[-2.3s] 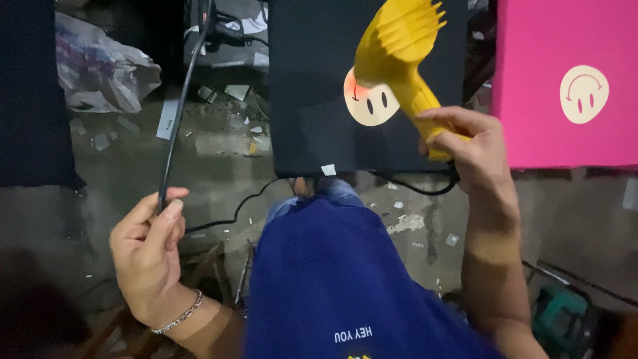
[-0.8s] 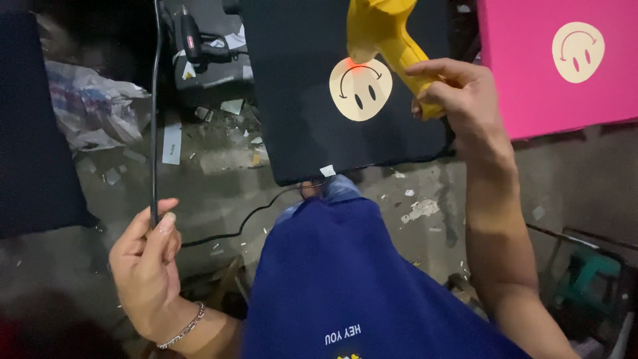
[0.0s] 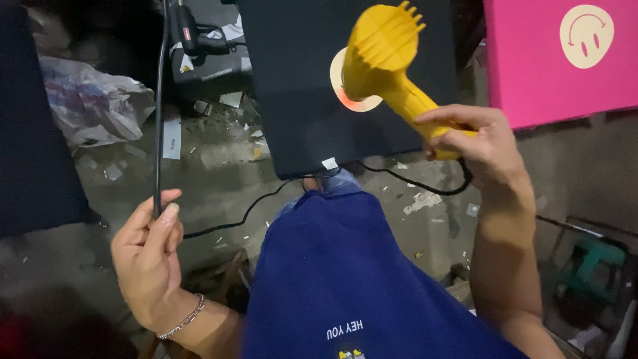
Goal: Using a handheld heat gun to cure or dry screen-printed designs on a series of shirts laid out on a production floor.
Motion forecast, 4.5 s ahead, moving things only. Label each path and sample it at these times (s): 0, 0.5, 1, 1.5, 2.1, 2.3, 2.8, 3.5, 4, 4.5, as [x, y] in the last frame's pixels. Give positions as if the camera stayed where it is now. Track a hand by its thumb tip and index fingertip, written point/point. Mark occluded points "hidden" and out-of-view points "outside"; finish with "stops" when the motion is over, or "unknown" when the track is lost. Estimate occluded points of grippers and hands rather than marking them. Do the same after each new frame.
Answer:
yellow heat gun: [391, 75] [412, 83] [426, 31] [394, 35] [2, 156] outside outside outside outside outside
black power cord: [158, 194] [144, 199] [144, 212] [20, 269] outside outside outside outside outside outside
left hand: [172, 209]/[176, 191] [161, 216]/[163, 198] [159, 229]/[162, 211] [30, 275]/[43, 264] outside outside outside outside outside outside
right hand: [436, 138]/[418, 121] [456, 151]/[440, 131] [466, 92]/[453, 68] [426, 96]/[429, 88] [86, 216]/[74, 190] outside outside outside outside outside

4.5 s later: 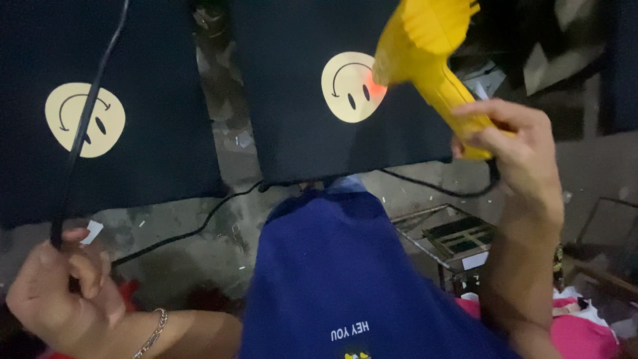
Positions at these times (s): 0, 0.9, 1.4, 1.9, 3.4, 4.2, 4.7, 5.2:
yellow heat gun: [427, 60] [368, 50] [394, 87] [429, 45] [278, 80] outside outside outside
black power cord: [57, 231] [63, 242] [63, 228] [67, 249] outside outside outside outside
left hand: [51, 245]/[82, 280] [58, 259]/[84, 242] [58, 239]/[89, 279] [66, 260]/[94, 256] outside outside outside outside
right hand: [465, 137]/[450, 116] [426, 119]/[409, 102] [464, 154]/[441, 139] [473, 119]/[458, 98] [351, 153]/[333, 136] outside outside outside

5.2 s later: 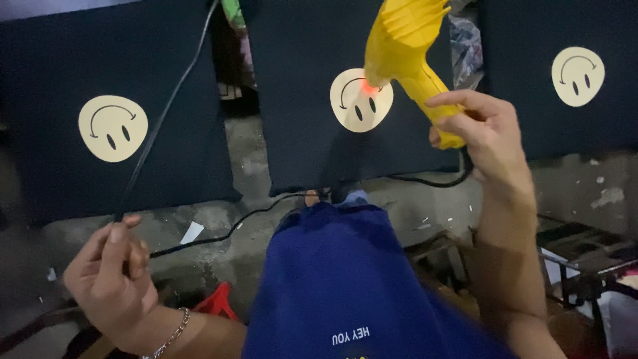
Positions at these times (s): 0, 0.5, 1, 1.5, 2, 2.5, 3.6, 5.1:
yellow heat gun: [409, 58] [433, 69] [399, 40] [357, 61] [398, 98] [412, 97] [215, 113] [244, 77]
black power cord: [120, 214] [111, 211] [110, 225] [108, 228] [107, 216] [103, 225] outside outside
left hand: [118, 228]/[136, 238] [114, 226]/[123, 219] [110, 238]/[130, 254] [110, 240]/[126, 235] [108, 227]/[124, 224] [105, 238]/[120, 237] outside outside
right hand: [441, 123]/[430, 107] [467, 133]/[456, 119] [439, 93]/[426, 81] [411, 117]/[395, 108] [456, 159]/[439, 148] [468, 158]/[453, 146] [273, 177]/[261, 167] [290, 145]/[282, 134]

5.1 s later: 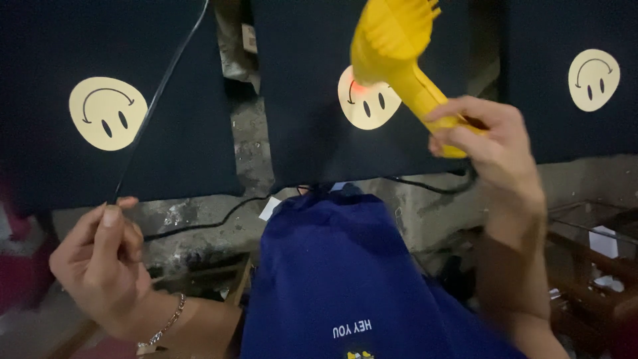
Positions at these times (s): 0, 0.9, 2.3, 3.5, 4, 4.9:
yellow heat gun: [397, 62] [391, 51] [415, 74] [427, 95] [117, 117] outside
black power cord: [115, 199] [128, 191] [135, 193] [111, 231] outside outside
left hand: [110, 209]/[131, 220] [126, 205]/[130, 198] [136, 203]/[147, 197] [109, 241]/[119, 233] outside outside
right hand: [439, 136]/[429, 124] [435, 113]/[429, 105] [460, 139]/[452, 131] [467, 170]/[463, 160] [172, 222]/[158, 163] outside

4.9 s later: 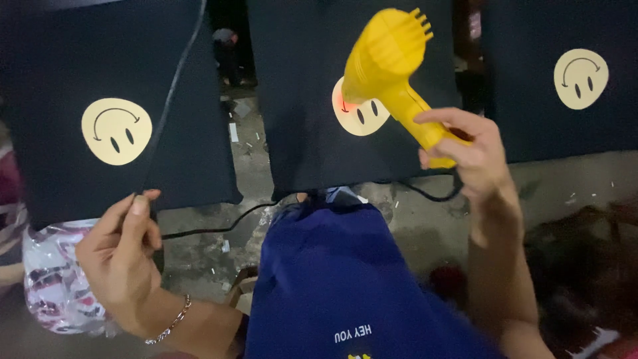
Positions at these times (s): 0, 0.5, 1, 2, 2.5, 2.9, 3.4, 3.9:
yellow heat gun: [389, 75] [409, 66] [412, 94] [381, 109] [347, 102] [327, 112] [299, 128] [273, 111]
black power cord: [140, 191] [125, 195] [131, 185] [132, 193] [97, 227] [63, 283] [58, 275] [45, 262]
left hand: [139, 204]/[143, 194] [125, 206]/[130, 197] [128, 196]/[135, 189] [130, 204]/[137, 195] [97, 238]/[109, 226] [51, 303]/[87, 274] [54, 300]/[67, 277] [40, 275]/[55, 263]
right hand: [428, 151]/[416, 125] [431, 143]/[424, 119] [444, 168]/[437, 143] [424, 177]/[414, 153] [400, 182]/[391, 154] unknown

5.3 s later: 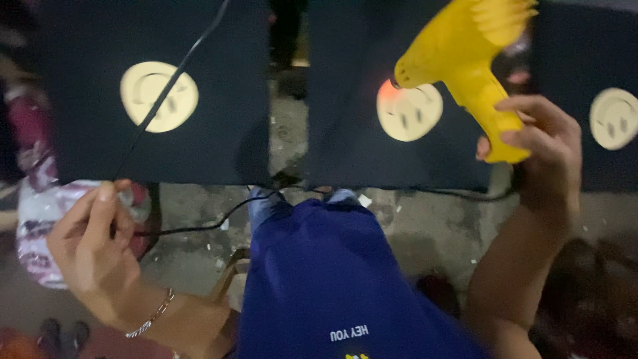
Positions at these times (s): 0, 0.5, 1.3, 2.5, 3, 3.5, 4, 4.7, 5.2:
yellow heat gun: [464, 58] [85, 68] outside outside outside outside [2, 96] [3, 88] [36, 71]
black power cord: [116, 179] outside outside outside outside outside outside outside outside
left hand: [107, 186]/[116, 232] outside outside outside outside outside outside outside outside
right hand: [502, 136]/[506, 133] [150, 155]/[136, 131] [22, 135]/[19, 117] [10, 126]/[11, 109] outside [26, 171]/[23, 152] [36, 186]/[34, 162] [25, 177]/[36, 154] [59, 155]/[69, 138]

